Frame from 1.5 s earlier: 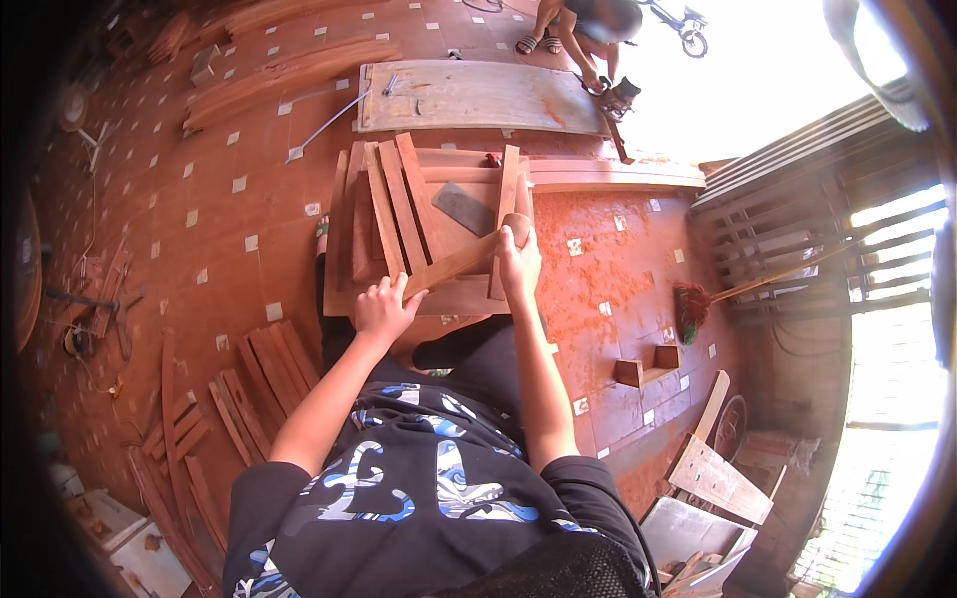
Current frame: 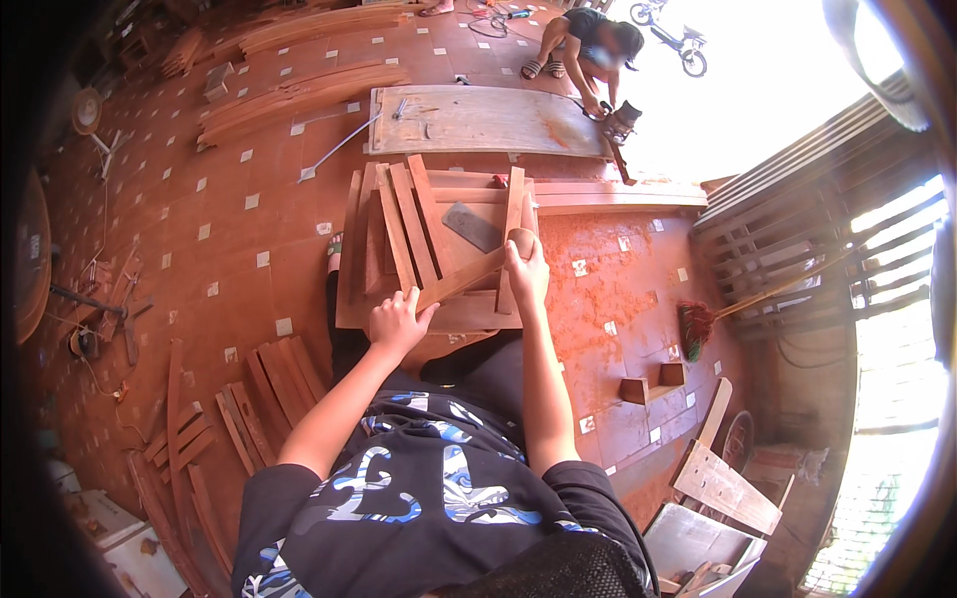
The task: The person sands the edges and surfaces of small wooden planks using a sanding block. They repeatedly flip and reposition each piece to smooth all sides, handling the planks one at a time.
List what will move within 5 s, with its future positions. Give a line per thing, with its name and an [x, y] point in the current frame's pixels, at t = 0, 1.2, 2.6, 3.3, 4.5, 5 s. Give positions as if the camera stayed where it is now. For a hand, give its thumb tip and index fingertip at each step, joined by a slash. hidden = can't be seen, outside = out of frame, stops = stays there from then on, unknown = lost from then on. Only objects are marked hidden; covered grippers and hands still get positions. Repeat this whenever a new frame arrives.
round sanding block: [519, 244] [497, 248] [502, 244] [511, 242] [499, 247] [479, 252]
right hand: [504, 245]/[527, 237] [480, 265]/[509, 234] [484, 260]/[516, 232] [492, 259]/[527, 228] [481, 266]/[515, 235] [460, 273]/[492, 237]

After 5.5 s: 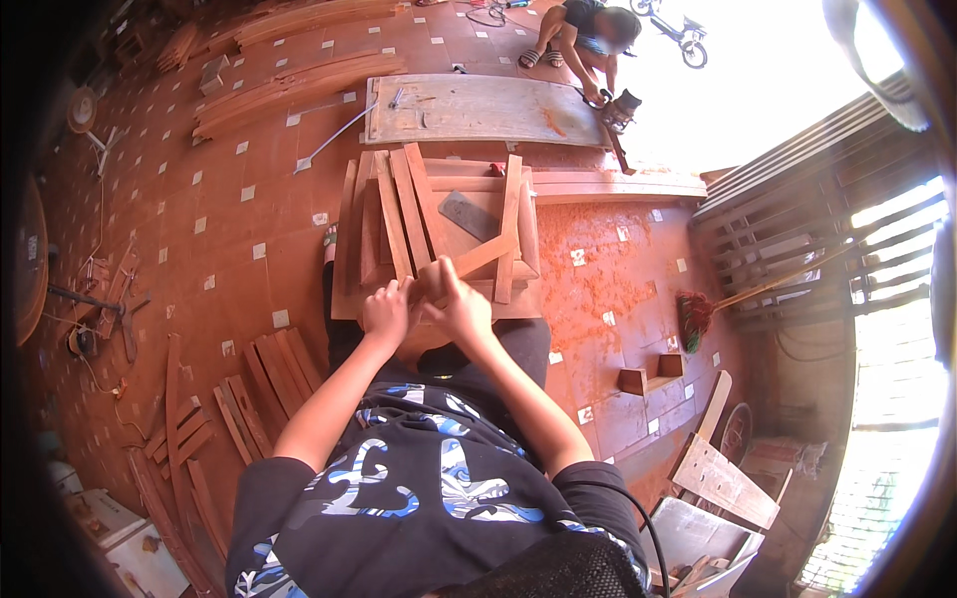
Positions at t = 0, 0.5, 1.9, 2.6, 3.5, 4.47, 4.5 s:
small wooden plank: [458, 268] [459, 267] [436, 278] stops
round sanding block: [432, 280] [520, 214] [458, 252] [498, 235] [465, 251] [395, 299] [393, 301]
left hand: [425, 298]/[408, 278] [430, 297]/[408, 277] [406, 308]/[387, 292] [408, 310]/[389, 296] [411, 311]/[390, 298] [398, 314]/[386, 299] [394, 312]/[384, 296]
right hand: [430, 302]/[452, 251] [507, 229]/[533, 200] [442, 275]/[472, 241] [474, 254]/[510, 224] [450, 274]/[475, 237] [406, 319]/[420, 272] [399, 322]/[413, 274]

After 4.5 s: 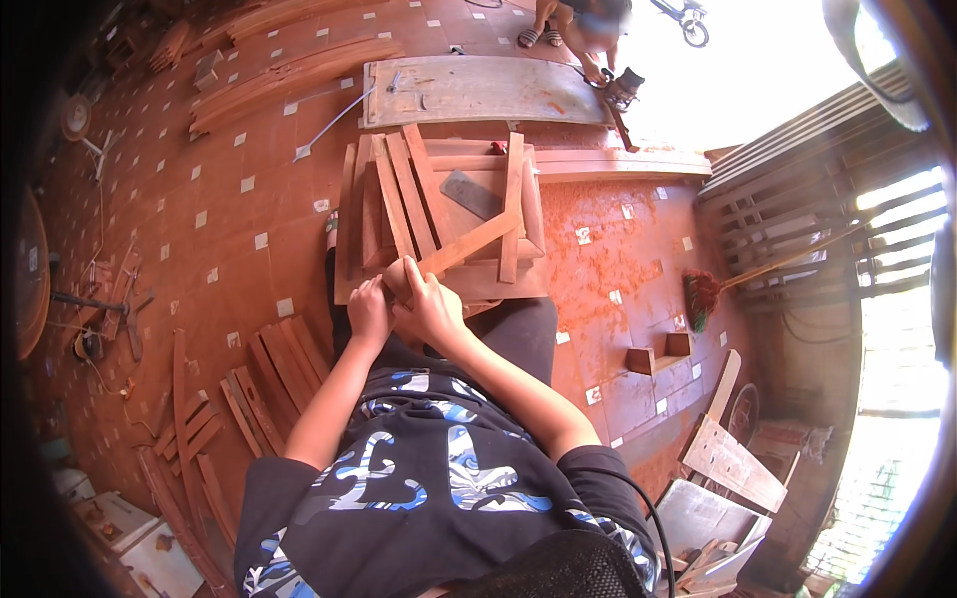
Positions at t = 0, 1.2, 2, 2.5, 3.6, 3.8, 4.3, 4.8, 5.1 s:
small wooden plank: [446, 257] [448, 253] [448, 255] [446, 255] [454, 248] [451, 252] [449, 246] [437, 242] [436, 239]
round sanding block: [399, 277] [403, 273] [454, 241] [467, 227] [409, 265] [409, 263] [474, 228] [449, 242] [431, 247]
left hand: [400, 289]/[390, 273] [399, 289]/[392, 260] [413, 284]/[395, 272] [408, 285]/[389, 274] [402, 286]/[380, 261] [402, 294]/[381, 280] [434, 305]/[426, 308] [391, 276]/[410, 285] [393, 277]/[410, 293]
right hand: [406, 299]/[419, 249] [405, 304]/[420, 254] [445, 275]/[457, 240] [462, 255]/[473, 227] [415, 289]/[410, 248] [412, 288]/[408, 242] [461, 247]/[487, 203] [441, 252]/[461, 209] [420, 263]/[428, 223]

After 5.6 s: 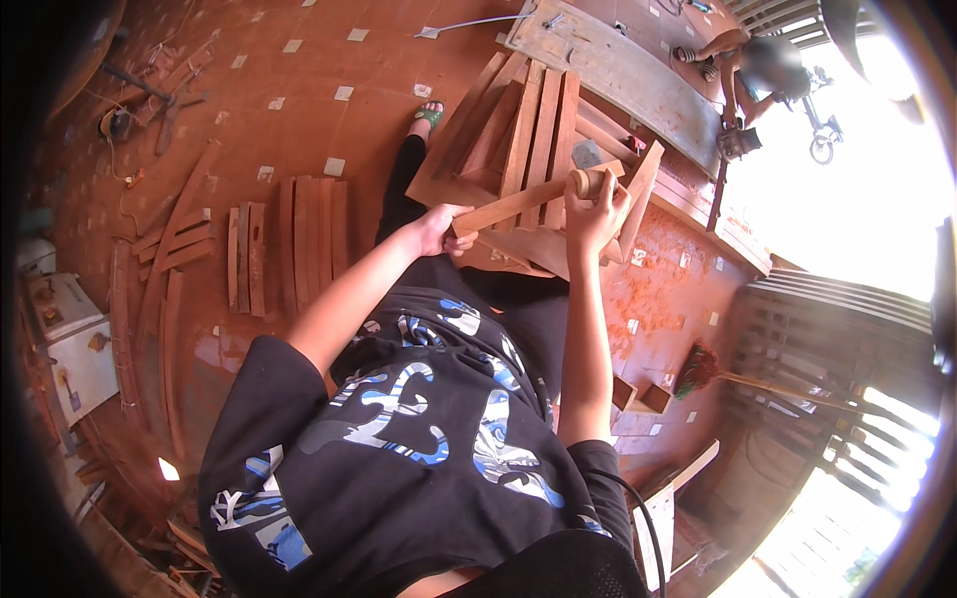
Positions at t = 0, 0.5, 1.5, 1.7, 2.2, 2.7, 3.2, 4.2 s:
round sanding block: [586, 184] [489, 226] [553, 192] [492, 217] [478, 246] [501, 234] [520, 234] [508, 233]
left hand: [471, 207]/[476, 227] [470, 209]/[477, 223] [474, 211]/[481, 231] [474, 210]/[488, 225] [481, 222]/[492, 236] [481, 217]/[490, 242] [491, 237]/[493, 235] [490, 225]/[491, 257]
right hand: [566, 182]/[599, 170] [484, 234]/[502, 195] [531, 196]/[565, 175] [479, 224]/[507, 194] [461, 258]/[484, 221] [482, 246]/[512, 211] [507, 231]/[525, 213] [497, 233]/[515, 211]

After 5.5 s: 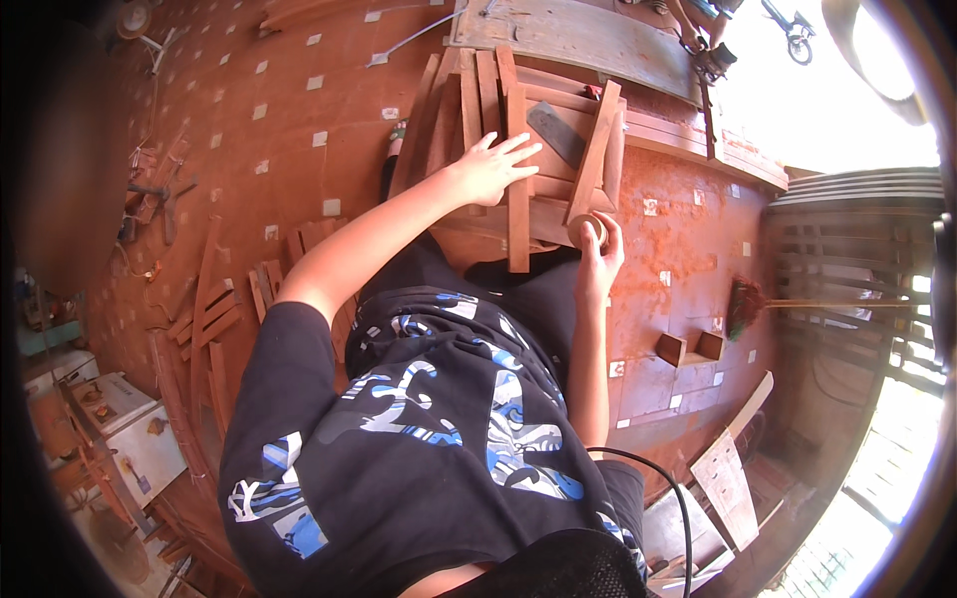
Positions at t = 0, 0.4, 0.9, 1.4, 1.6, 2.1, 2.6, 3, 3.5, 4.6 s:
small wooden plank: [517, 187] [520, 180] [504, 164] [495, 171] [487, 177] [483, 177] [484, 177] [487, 177] [480, 180] [488, 176]
round sanding block: [589, 230] [591, 231] [583, 216] [576, 133] [554, 128] [508, 160] [485, 178] [579, 130] [537, 137] [597, 132]
left hand: [502, 181]/[536, 163] [504, 181]/[521, 163] [496, 187]/[510, 156] [440, 220]/[455, 184] [441, 227]/[447, 200] [440, 224]/[433, 192] [441, 224]/[434, 197] stops
right hand: [583, 223]/[593, 215] [588, 224]/[599, 214] [575, 209]/[597, 199] [557, 128]/[583, 127] [540, 144]/[569, 122] [507, 167]/[530, 134] [488, 187]/[504, 147] [563, 134]/[593, 111] [523, 148]/[549, 118] [576, 134]/[610, 123]

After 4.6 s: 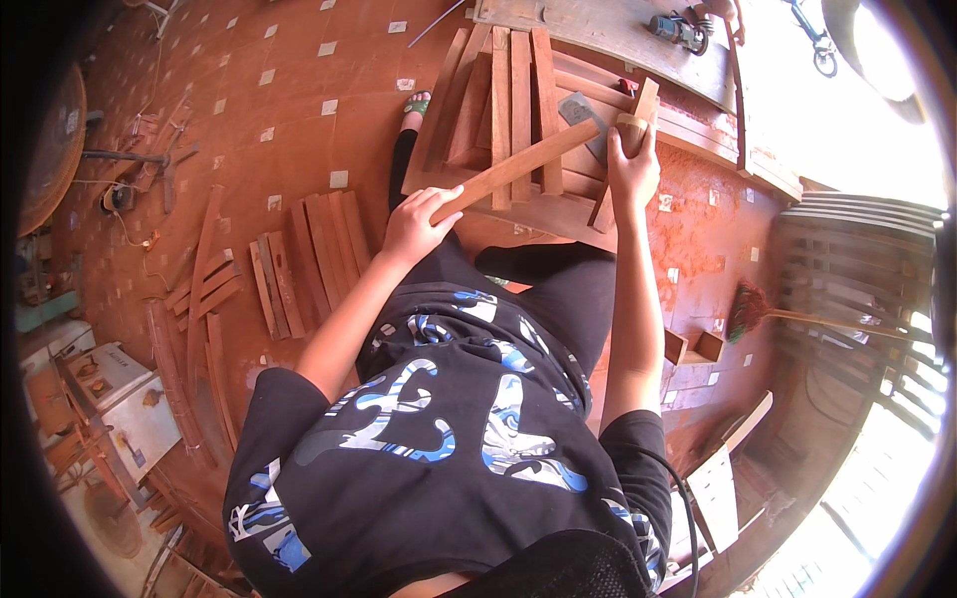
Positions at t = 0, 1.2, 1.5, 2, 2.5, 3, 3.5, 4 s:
small wooden plank: [513, 167] [524, 164] [538, 156] [526, 163] [528, 161] [538, 158] [530, 163] [523, 163]
round sanding block: [630, 132] [564, 124] [583, 107] [553, 126] [533, 139] [578, 111] [563, 124] [539, 141]
left hand: [458, 214]/[460, 190] [493, 180]/[471, 199] stops
right hand: [608, 131]/[643, 123] [553, 126]/[565, 103] [574, 111]/[588, 95] [550, 128]/[566, 109] [531, 142]/[551, 102] [573, 115]/[587, 99] [564, 124]/[585, 111] [541, 140]/[554, 117]

